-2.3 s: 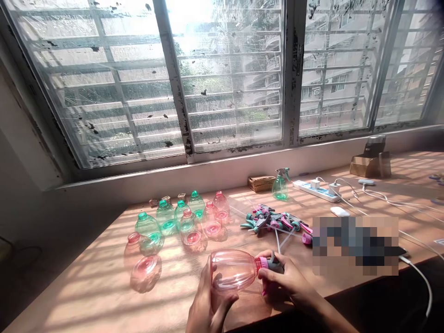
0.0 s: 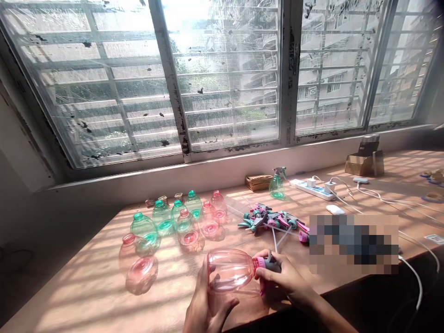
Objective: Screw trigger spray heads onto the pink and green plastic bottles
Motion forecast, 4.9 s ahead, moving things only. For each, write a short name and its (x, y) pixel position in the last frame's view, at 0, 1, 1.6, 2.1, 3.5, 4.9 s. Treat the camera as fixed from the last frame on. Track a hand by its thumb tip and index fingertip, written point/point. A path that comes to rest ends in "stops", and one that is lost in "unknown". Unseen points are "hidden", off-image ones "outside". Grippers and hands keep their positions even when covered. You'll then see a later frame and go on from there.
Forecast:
left hand: (226, 292)/(206, 258) (222, 287)/(207, 259) (215, 282)/(209, 264) (211, 279)/(210, 267) (218, 282)/(213, 267) (213, 283)/(212, 279)

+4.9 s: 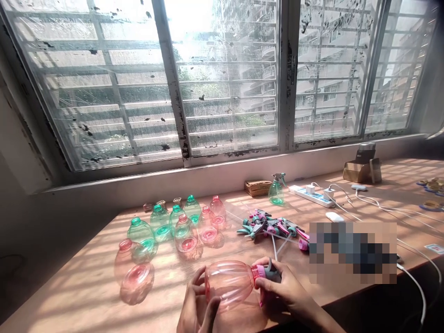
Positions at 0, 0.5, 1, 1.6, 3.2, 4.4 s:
pink plastic bottle: (230, 282) (231, 280) (231, 273) (231, 287) (230, 292) (234, 314)
pink and grey spray head: (269, 275) (269, 274) (270, 274) (274, 282) (285, 299) (286, 301)
left hand: (212, 293)/(210, 289) (221, 309)/(209, 282) (223, 304)/(209, 275) (212, 319)/(208, 290) (217, 310)/(203, 288) (194, 331)/(206, 269)
right hand: (255, 280)/(257, 273) (255, 282)/(256, 278) (257, 275)/(260, 278) (260, 292)/(259, 279) (262, 308)/(259, 288) (268, 304)/(267, 308)

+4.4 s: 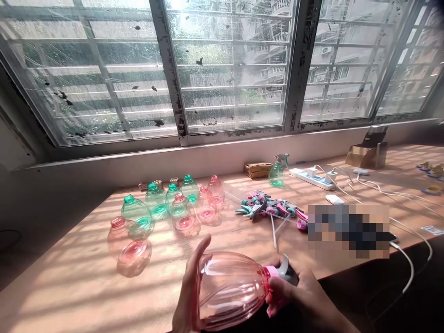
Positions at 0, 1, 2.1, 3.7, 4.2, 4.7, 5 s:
pink plastic bottle: (231, 289) (274, 177) (290, 180) (285, 178) stops
pink and grey spray head: (283, 276) (304, 160) (295, 159) (292, 160) stops
pink plastic bottle: (183, 216) (183, 216) (183, 216) hidden hidden (225, 265) (226, 264)
pink and grey spray head: (302, 221) (302, 221) (302, 221) (302, 222) (298, 241) (272, 255) (262, 254)
right hand: (267, 280)/(264, 283) (307, 153)/(307, 149) (292, 154)/(291, 157) (302, 230)/(299, 221) (293, 244)/(291, 232) (265, 257)/(262, 249) (257, 243)/(254, 255)

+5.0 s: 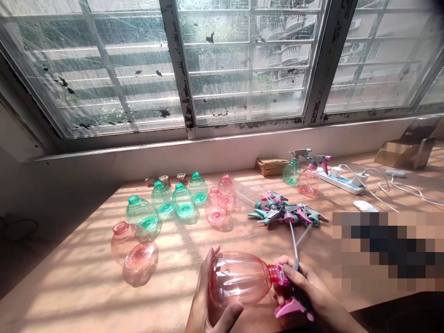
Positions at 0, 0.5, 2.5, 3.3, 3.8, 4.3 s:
pink plastic bottle: (240, 279) (243, 277) (247, 269) (248, 270) (245, 272) (236, 274)
pink and grey spray head: (290, 283) (293, 285) (297, 271) (294, 274) (293, 278) (289, 271)
right hand: (279, 263)/(274, 274) (277, 282)/(277, 276) (282, 267)/(280, 264) (283, 270)/(278, 263) (278, 273)/(275, 268) (276, 271)/(274, 265)

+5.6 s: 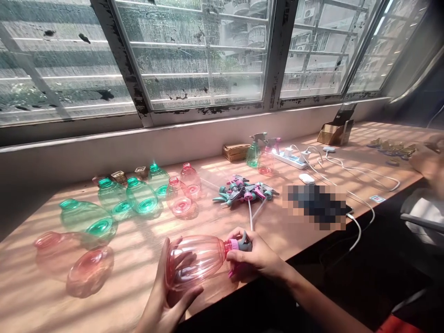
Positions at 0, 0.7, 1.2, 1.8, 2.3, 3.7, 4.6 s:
left hand: (194, 279)/(166, 240) (194, 274)/(176, 242) (197, 276)/(176, 241) (197, 277)/(177, 242) (197, 281)/(172, 242) stops

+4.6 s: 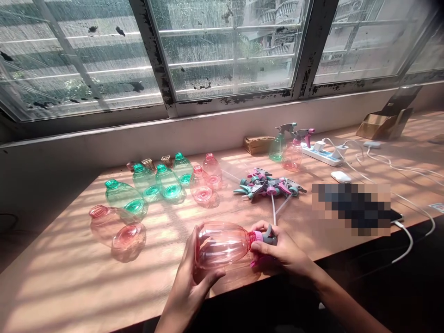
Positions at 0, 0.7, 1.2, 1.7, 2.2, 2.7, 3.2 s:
left hand: (217, 265)/(197, 227) (212, 258)/(197, 227) (215, 262)/(193, 227) (213, 259)/(192, 227) (216, 260)/(197, 227) (214, 258)/(198, 228) (213, 255)/(200, 229)

